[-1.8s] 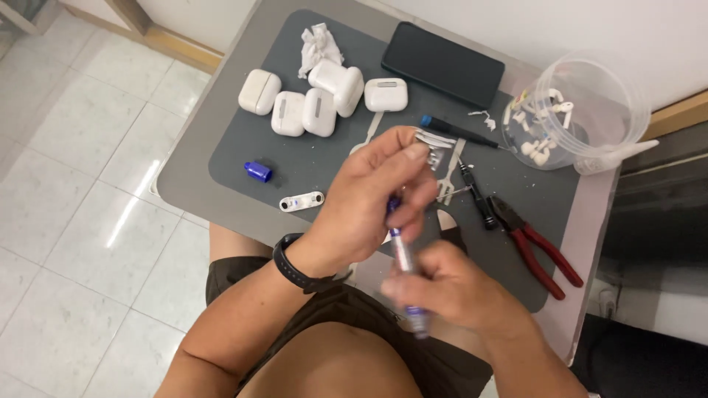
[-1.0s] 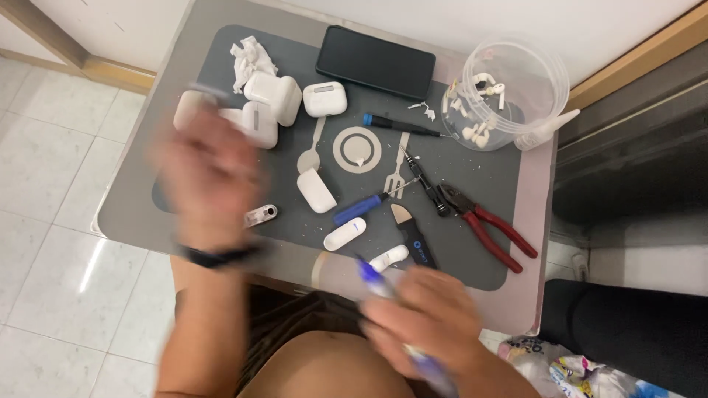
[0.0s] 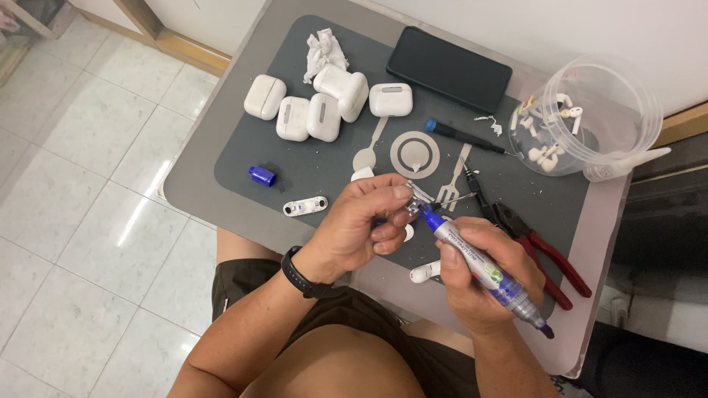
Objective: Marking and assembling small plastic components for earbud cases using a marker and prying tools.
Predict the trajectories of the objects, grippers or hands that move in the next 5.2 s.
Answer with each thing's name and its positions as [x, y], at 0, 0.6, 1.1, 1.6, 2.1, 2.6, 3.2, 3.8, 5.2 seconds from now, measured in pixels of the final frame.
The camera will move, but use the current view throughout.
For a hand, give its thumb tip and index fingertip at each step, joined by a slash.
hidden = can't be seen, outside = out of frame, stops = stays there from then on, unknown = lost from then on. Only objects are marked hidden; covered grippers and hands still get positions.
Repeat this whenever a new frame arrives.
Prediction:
blue double-ended marker: [487, 269] [501, 282] [498, 273] [511, 288] [495, 272] [503, 283] [497, 275] [503, 281] [461, 303]
small metal hinge: [417, 198] [412, 195] [420, 200] [421, 195] [424, 200] [422, 199] [427, 203] [424, 204] [382, 170]
left hand: [408, 192]/[401, 205] [406, 193]/[402, 203] [413, 194]/[402, 208] [412, 192]/[406, 205] [416, 195]/[409, 207] [414, 194]/[410, 203] [419, 198]/[411, 208] [419, 199]/[404, 214] [377, 163]/[375, 186]
right hand: [452, 244]/[465, 234] [465, 249]/[476, 243] [462, 248]/[475, 237] [474, 257]/[482, 249] [461, 246]/[476, 233] [465, 248]/[471, 244] [461, 245]/[475, 235] [468, 250]/[480, 240] [429, 278]/[442, 268]

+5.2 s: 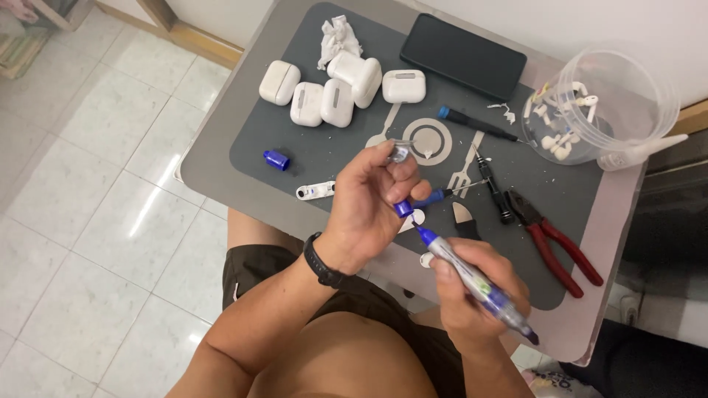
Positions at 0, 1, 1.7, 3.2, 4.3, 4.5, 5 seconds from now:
blue double-ended marker: [476, 284] [466, 254] [577, 304] [413, 276] [411, 287] [411, 308] [696, 128]
wide blue marker cap: [277, 159] [277, 159] [277, 159] [356, 235] [391, 267] [407, 291] [652, 96]
narrow blue marker cap: [403, 208] [402, 235] [488, 304] hidden hidden hidden hidden
small metal hinge: [399, 151] [448, 167] [450, 143] [335, 154] stops
left hand: [394, 145]/[392, 168] [436, 157]/[429, 175] [438, 158]/[448, 156] [361, 207]/[378, 229] [399, 237]/[400, 252] [419, 263]/[409, 284] [329, 187]/[333, 155]
right hand: [443, 260]/[456, 250] [438, 251]/[440, 232] [536, 294]/[521, 291] [407, 286]/[411, 252] [401, 296]/[403, 270] [416, 309]/[393, 325] [673, 142]/[693, 119]

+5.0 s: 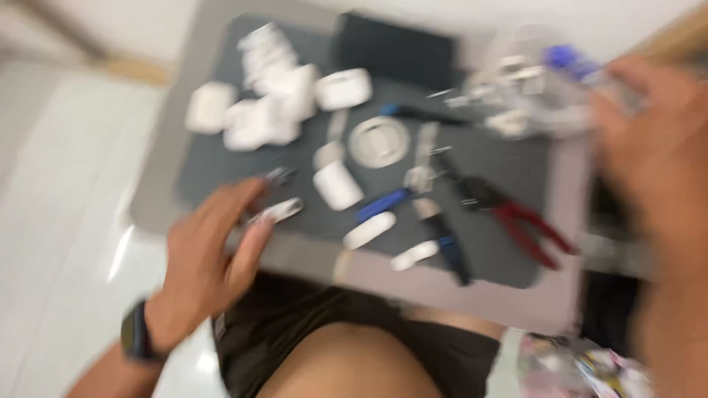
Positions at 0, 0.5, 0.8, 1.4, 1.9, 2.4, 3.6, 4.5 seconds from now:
blue double-ended marker: [603, 83] [511, 80] stops
small metal hinge: [279, 176] [279, 176] [274, 178] [264, 178] [264, 178] [273, 163] [373, 185] [362, 206]
white oval lid shell: [370, 230] [370, 230] [370, 230] [360, 233] [389, 203] [380, 186] [372, 188] [369, 197]
left hand: [264, 222]/[262, 186] [270, 195]/[269, 166] [266, 189]/[276, 181] [354, 250]/[344, 249] [290, 219]/[268, 204] [270, 178]/[269, 165] [373, 198]/[360, 175] [352, 199]/[363, 199]
right hand: [588, 97]/[601, 72] [594, 245]/[599, 229] [553, 372]/[590, 362] [414, 299]/[410, 275] [393, 190]/[383, 166] [391, 167]/[369, 151] [387, 189]/[377, 157] [380, 191]/[363, 167]

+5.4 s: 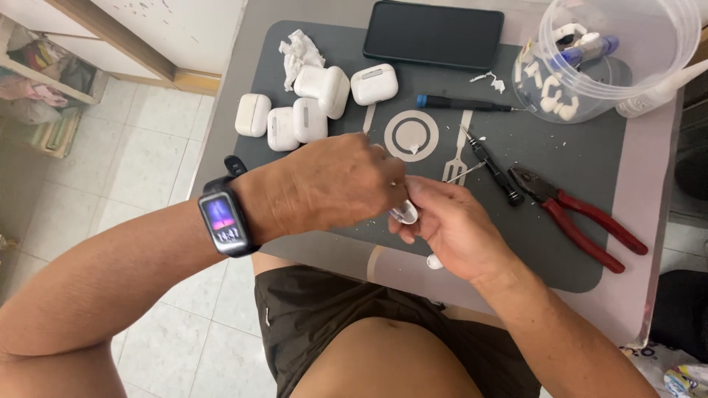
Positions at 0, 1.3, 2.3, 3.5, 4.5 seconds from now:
small metal hinge: [403, 208] [405, 176] [415, 177] [395, 183] [392, 165]
white oval lid shell: [406, 210] [407, 174] [418, 178] [395, 179] [392, 162]
left hand: [384, 186]/[370, 195] [394, 182]/[398, 178] [409, 189]/[411, 178] [399, 176]/[399, 169] [368, 189]/[373, 137]
right hand: [409, 184]/[394, 204] [416, 181]/[418, 140] [413, 183]/[426, 152] [410, 192]/[410, 169] [408, 165]/[397, 153]

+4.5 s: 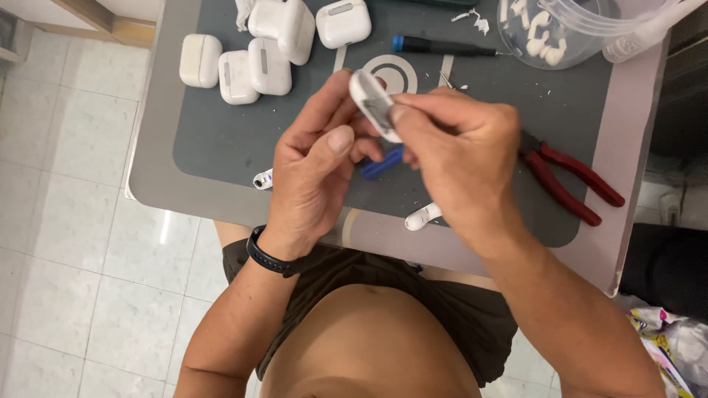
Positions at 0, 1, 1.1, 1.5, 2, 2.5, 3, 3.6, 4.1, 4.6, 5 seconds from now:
small metal hinge: [376, 109] [320, 155] [325, 171] [339, 202] [335, 198] [337, 195] [341, 191] [347, 196] [353, 204] [368, 217] [382, 214]
white oval lid shell: [376, 106] [327, 147] [332, 166] [344, 201] [339, 198] [343, 195] [345, 190] [352, 194] [359, 204] [374, 219] [388, 214]
white contoured lid insert: [423, 217] [423, 217] [423, 217] [419, 229] [424, 230] [439, 191] [424, 203] [420, 195] [447, 208] [443, 200] [417, 218]
left hand: [348, 137]/[352, 77] [368, 187]/[303, 103] [367, 208]/[310, 121] [365, 245]/[340, 159] [361, 243]/[335, 153] [361, 238]/[342, 151] [365, 231]/[343, 148] [372, 238]/[353, 152] [378, 255]/[359, 159] [391, 271]/[377, 172] [401, 257]/[387, 174]
right hand: [394, 109]/[381, 94] [430, 156]/[434, 155] [465, 221]/[455, 204] [434, 237]/[427, 225] [432, 238]/[418, 222] [439, 193]/[447, 178] [464, 203]/[463, 198] [423, 207]/[421, 205] [467, 202]/[453, 199] [482, 215]/[458, 201] [418, 243]/[418, 238]

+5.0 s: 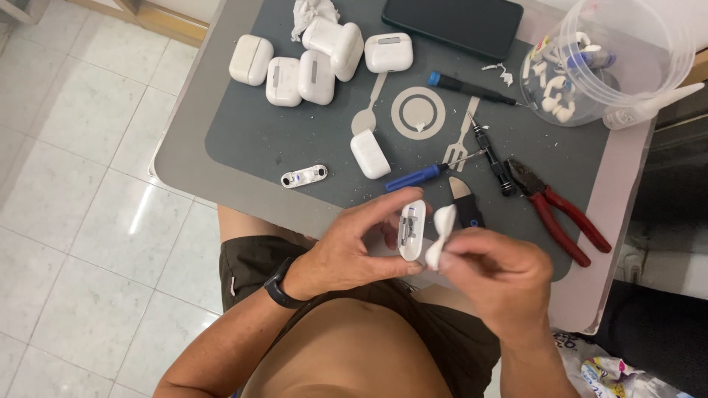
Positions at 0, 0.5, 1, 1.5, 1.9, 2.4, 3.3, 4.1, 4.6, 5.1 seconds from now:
small metal hinge: [407, 229] [411, 242] [411, 251] [410, 248] [435, 213] [441, 220] [443, 203] [441, 207] [424, 211] [417, 206]
white oval lid shell: [413, 230] [417, 241] [421, 251] [424, 251] [443, 220] [444, 226] [443, 214] [435, 221] [425, 223] [418, 216]
white contoured lid insert: [440, 237] [425, 237] [425, 251] [426, 251] [444, 223] [444, 229] [443, 216] [436, 221] [425, 225] [418, 214]
left hand: [418, 271]/[418, 194] [421, 273]/[430, 209] [426, 294]/[437, 219] [421, 291]/[442, 218] [426, 230]/[428, 214] [429, 228]/[441, 211] [417, 222]/[423, 191] [416, 222]/[423, 199] [407, 204]/[410, 218] [399, 203]/[403, 209]
right hand: [437, 260]/[439, 255] [436, 254]/[433, 266] [419, 249]/[419, 262] [425, 248]/[418, 253] [450, 218]/[451, 198] [455, 227]/[449, 211] [454, 212]/[440, 199] [470, 214]/[447, 200] [453, 209]/[425, 213] [447, 200]/[417, 199]

